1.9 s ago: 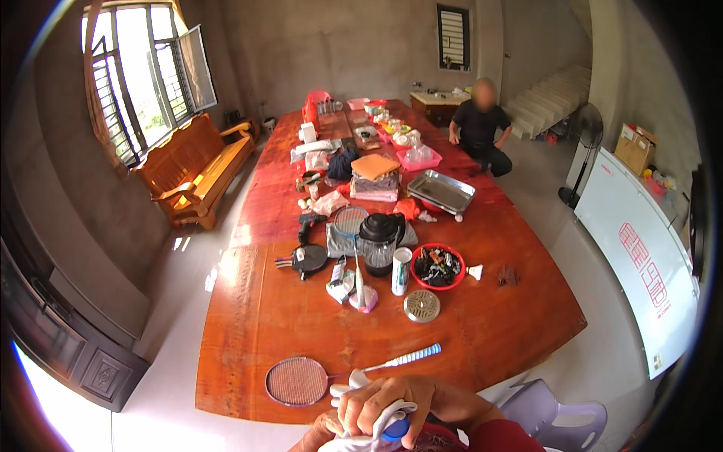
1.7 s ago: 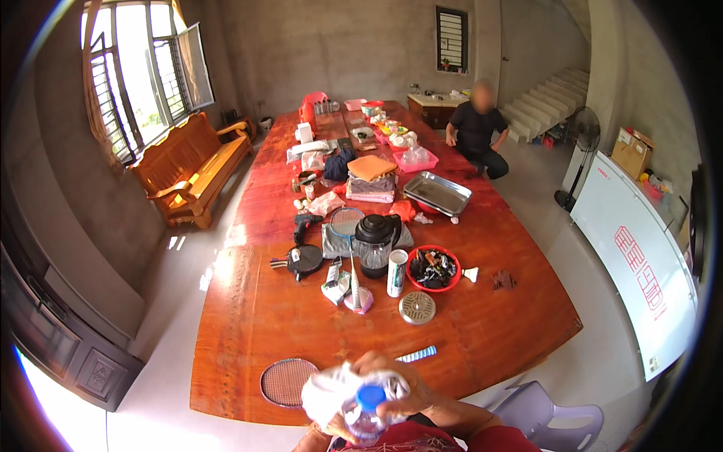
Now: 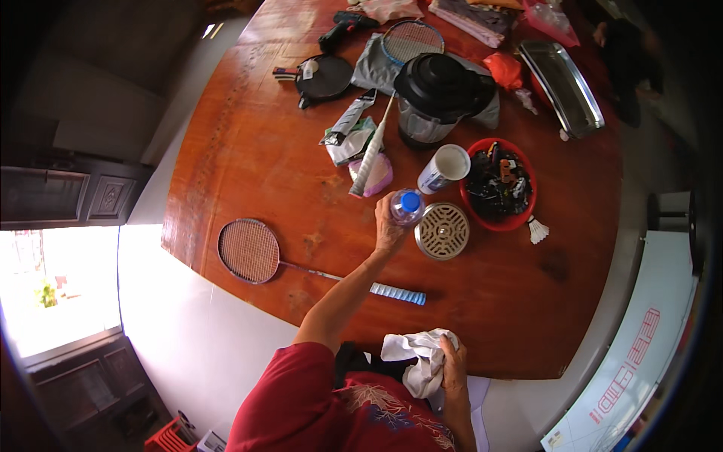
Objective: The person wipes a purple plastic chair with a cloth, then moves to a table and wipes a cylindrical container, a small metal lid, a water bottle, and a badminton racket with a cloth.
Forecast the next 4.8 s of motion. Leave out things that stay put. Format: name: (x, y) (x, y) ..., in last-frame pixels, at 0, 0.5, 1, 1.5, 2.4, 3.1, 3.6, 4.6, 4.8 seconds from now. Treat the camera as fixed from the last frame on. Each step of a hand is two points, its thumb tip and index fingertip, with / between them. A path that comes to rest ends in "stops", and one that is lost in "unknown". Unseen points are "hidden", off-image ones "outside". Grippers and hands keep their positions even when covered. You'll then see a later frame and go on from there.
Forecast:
white cloth: (420, 357) (426, 354) (429, 327) (340, 330) (273, 404) (346, 397) (193, 415) (134, 372) (97, 359)
purple badminton racket with blue-white grip: (296, 267) (296, 267) (295, 271) (233, 294) (146, 342) (186, 384) (287, 439) (217, 387) (194, 405)
left hand: (424, 217)/(403, 191) (370, 249)/(345, 242) (308, 268)/(306, 271) (241, 288)/(258, 295) (161, 340)/(180, 356) (140, 348)/(144, 325) (273, 416)/(279, 385) (235, 379)/(233, 364) (187, 377)/(188, 359)
right hand: (446, 337)/(439, 336) (450, 337)/(448, 332) (438, 321)/(441, 304) (321, 325)/(306, 304) (270, 408)/(258, 392) (350, 400)/(356, 381) (226, 403)/(168, 434) (135, 373)/(119, 372) (100, 339)/(78, 345)

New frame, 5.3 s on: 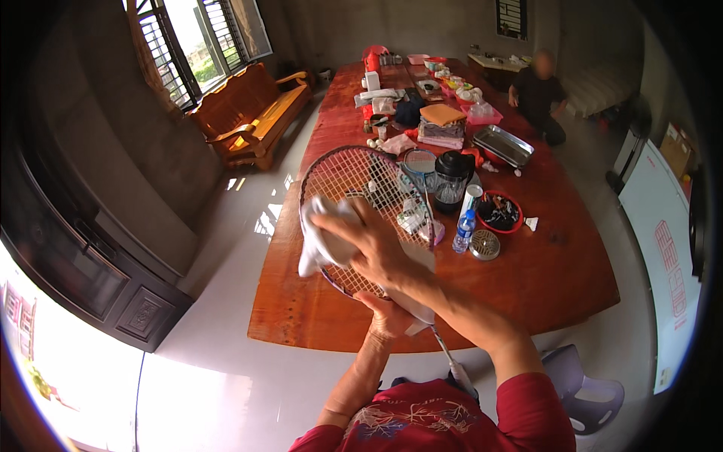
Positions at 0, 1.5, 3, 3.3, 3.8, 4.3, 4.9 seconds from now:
white cloth: (330, 237) (321, 180) (328, 253) (388, 333) (382, 321) (416, 348) (389, 327)
purple badminton racket with blue-white grip: (425, 316) (420, 325) (373, 291) (380, 300) (378, 293) (357, 296) (367, 306)
left hand: (351, 296)/(405, 262) (394, 278)/(412, 277) (355, 279)/(369, 268) (352, 262)/(369, 252) (352, 259)/(367, 243) (328, 259)/(339, 243) (339, 266)/(353, 251)
right hand: (341, 252)/(317, 219) (326, 196)/(312, 164) (330, 285)/(318, 261) (409, 356)/(396, 328) (380, 327)/(385, 286) (425, 359)/(420, 336) (387, 337)/(387, 325)

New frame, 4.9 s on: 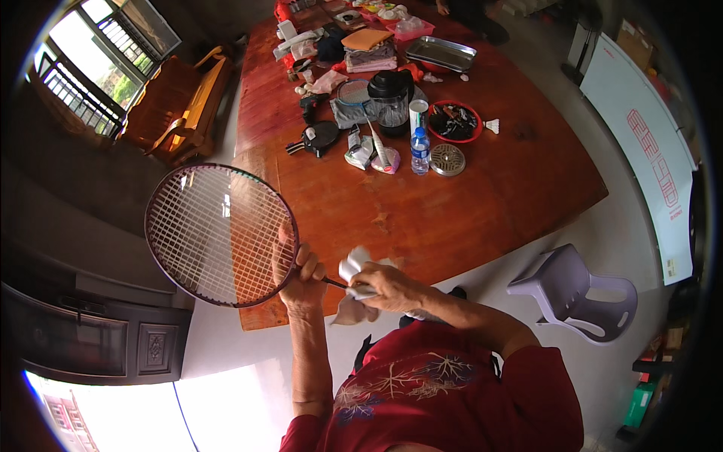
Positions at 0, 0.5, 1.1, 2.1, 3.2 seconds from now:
white cloth: (357, 288) (434, 278) (445, 295) (483, 255) (463, 274)
purple badminton racket with blue-white grip: (321, 278) (264, 274) (338, 194) (497, 188) (372, 112)
left hand: (276, 245)/(285, 223) (222, 249)/(221, 228) (306, 159)/(326, 143) (458, 272)/(443, 253) (405, 218)/(393, 211)
right hand: (359, 300)/(354, 287) (452, 275)/(452, 268) (440, 301)/(432, 278) (484, 245)/(478, 241) (472, 270)/(465, 270)

